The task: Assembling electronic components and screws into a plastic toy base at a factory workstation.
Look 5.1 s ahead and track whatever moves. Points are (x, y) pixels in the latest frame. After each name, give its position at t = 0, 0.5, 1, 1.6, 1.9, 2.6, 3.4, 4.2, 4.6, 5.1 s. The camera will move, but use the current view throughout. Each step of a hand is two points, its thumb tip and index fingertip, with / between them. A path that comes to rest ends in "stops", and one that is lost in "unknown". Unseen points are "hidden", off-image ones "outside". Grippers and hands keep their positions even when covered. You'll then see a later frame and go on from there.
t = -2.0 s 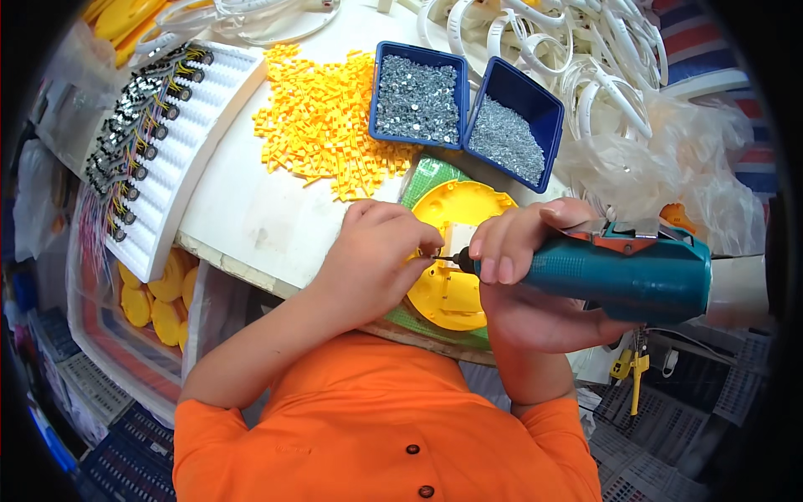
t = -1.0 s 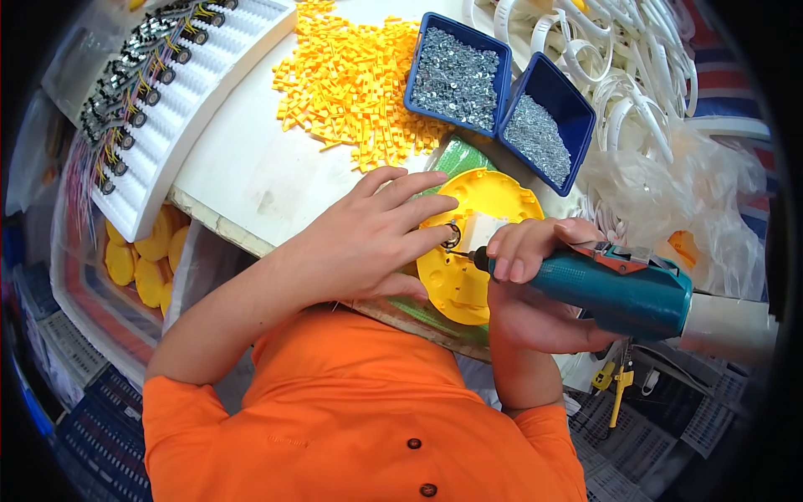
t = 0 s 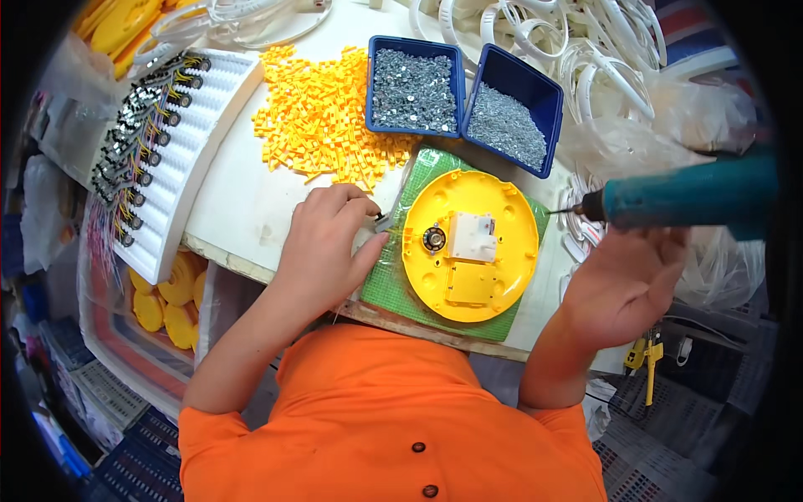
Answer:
yellow soldering gun: (654, 354) (654, 354) (654, 354) (654, 354) (654, 354) (649, 360) (560, 345) (522, 320) (514, 313) (510, 312)
small green circuit board with wires: (383, 222) hidden hidden (400, 258) stops
left hand: (379, 237)/(372, 211) (360, 264)/(369, 260) (350, 216)/(359, 207) (346, 230)/(347, 224) (362, 241)/(368, 235) (394, 255)/(400, 254) (418, 308)/(425, 303) (429, 263)/(431, 257) stops
right hand: (683, 280)/(683, 198) (551, 306)/(555, 269) (518, 316)/(526, 299) (589, 287)/(609, 283) (592, 282)/(611, 280) (653, 369)/(648, 362) (550, 383)/(566, 349) (514, 356)/(538, 330) (510, 352)/(535, 324) (506, 350)/(532, 328)

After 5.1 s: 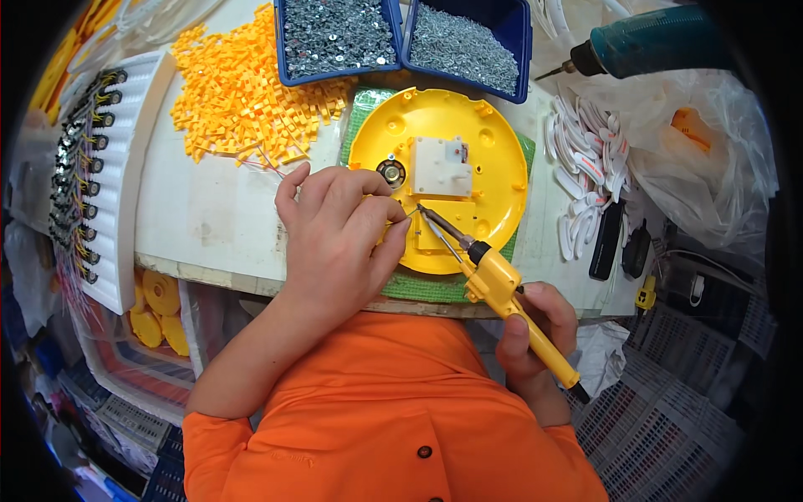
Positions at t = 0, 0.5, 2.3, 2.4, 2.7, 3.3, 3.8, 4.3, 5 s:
yellow soldering gun: (497, 281) (515, 286) (526, 288) (526, 287) (525, 289) (552, 308) (540, 311) (537, 310) (532, 309)
small green circuit board with wires: (343, 231) (343, 231) (343, 231) (343, 231) (343, 231) (352, 209) (346, 227) stops
left hand: (393, 223)/(390, 221) (392, 225)/(390, 221) (350, 207)/(346, 193) (328, 198)/(325, 181) (321, 227)/(329, 211) (198, 221)/(193, 213) (445, 257)/(446, 247) (448, 244)/(451, 237) unknown
right hand: (501, 317)/(530, 288) (518, 335)/(545, 294) (534, 341)/(558, 293) (534, 341)/(558, 294) (537, 337)/(558, 293) (551, 342)/(570, 310) (536, 340)/(557, 322) (531, 340)/(553, 317) (524, 339)/(549, 323)

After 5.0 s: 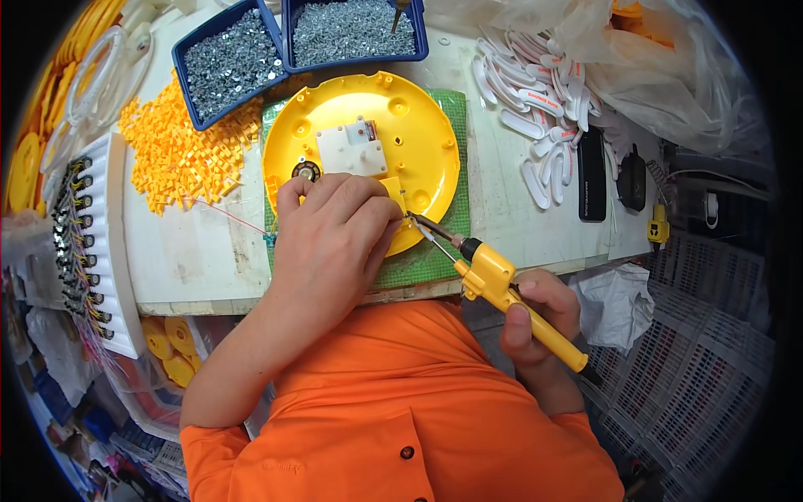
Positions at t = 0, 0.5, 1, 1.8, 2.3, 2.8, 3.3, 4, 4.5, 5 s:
yellow soldering gun: (491, 275) (494, 278) (499, 277) (525, 260) (529, 255) (546, 224) (478, 117) (506, 141) (481, 152) (502, 201)
round yellow toy base with gearbox: (360, 164) (360, 164) (360, 164) (360, 164) (360, 164) (360, 164) (364, 168) (366, 198) stops
right hand: (503, 308)/(527, 286) (508, 311)/(528, 280) (510, 313)/(531, 284) (542, 314)/(556, 266) (545, 310)/(560, 260) (535, 294)/(557, 230) (453, 186)/(465, 137) (456, 234)/(488, 179) (449, 237)/(474, 182) (535, 218)/(523, 188)

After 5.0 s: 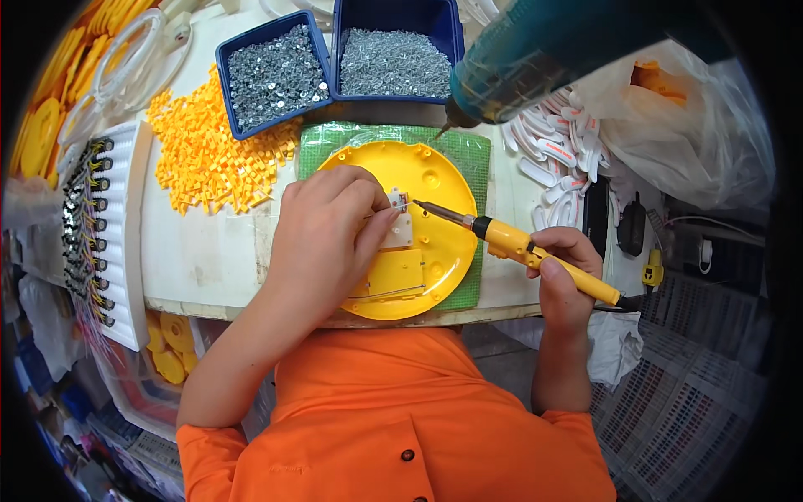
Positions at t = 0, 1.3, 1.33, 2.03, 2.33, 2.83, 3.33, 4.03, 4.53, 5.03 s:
yellow soldering gun: (514, 243) (511, 241) (511, 241) (504, 238) (499, 240) (619, 257) (667, 285) (669, 271) stops
small green circuit board with wires: hidden hidden hidden hidden hidden hidden hidden (288, 281) (301, 264) (315, 246)
left hand: (388, 215)/(375, 211) (388, 217)/(375, 211) (388, 217)/(376, 210) (381, 199)/(376, 195) (383, 203)/(375, 199) (379, 200)/(371, 199) (363, 198)/(354, 198) (256, 187)/(256, 175) (260, 193)/(255, 186) (257, 202)/(255, 189)
right hand: (542, 262)/(534, 234) (542, 263)/(532, 234) (543, 263)/(533, 233) (536, 262)/(527, 231) (531, 262)/(523, 233) (634, 290)/(631, 264) (673, 299)/(673, 290) (463, 225)/(466, 210) (321, 303)/(297, 282) (330, 262)/(315, 233)

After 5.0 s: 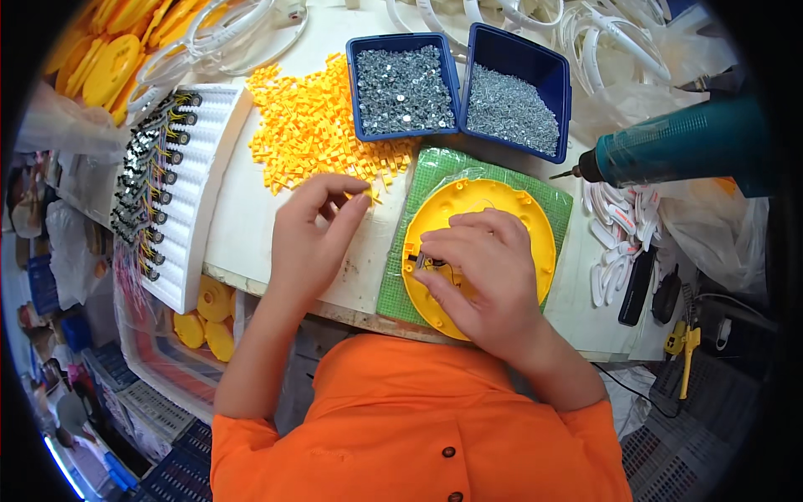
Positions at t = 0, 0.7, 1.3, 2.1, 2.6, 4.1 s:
small yellow plastic switch cap: (368, 193) (420, 259) (409, 249) (418, 249) (407, 250) hidden
left hand: (361, 203)/(360, 190) (407, 268)/(414, 246) (393, 256)/(396, 239) (413, 248)/(406, 255) (403, 242)/(405, 231) (423, 286)/(437, 236)
right hand: (428, 277)/(426, 250) (439, 273)/(434, 244) (430, 275)/(430, 246) (432, 267)/(426, 232) (425, 265)/(424, 238) (588, 214)/(589, 218)

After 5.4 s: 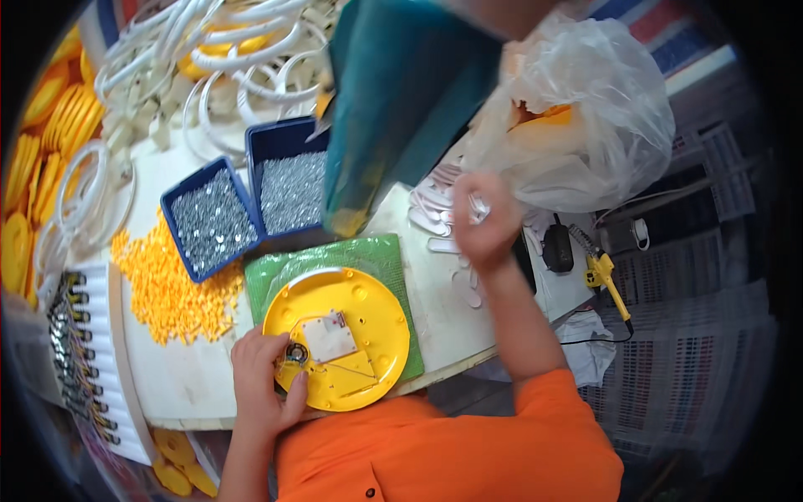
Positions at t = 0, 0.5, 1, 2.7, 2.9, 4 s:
round yellow toy base with gearbox: (336, 339) (339, 337) (329, 337) (386, 355) (386, 355) hidden
round yellow ribbed cover: hidden hidden (526, 96) (294, 353) (288, 336) (302, 346)
white plastic ring: hidden hidden hidden hidden (554, 229) (312, 354)
left hand: (300, 377)/(285, 340) (301, 372)/(289, 342) (292, 373)/(280, 344) (210, 360)/(256, 315) (196, 347)/(254, 309) (196, 376)/(242, 323)
right hand: (457, 187)/(462, 185) (541, 97)/(522, 106) (554, 68)/(553, 64) unknown

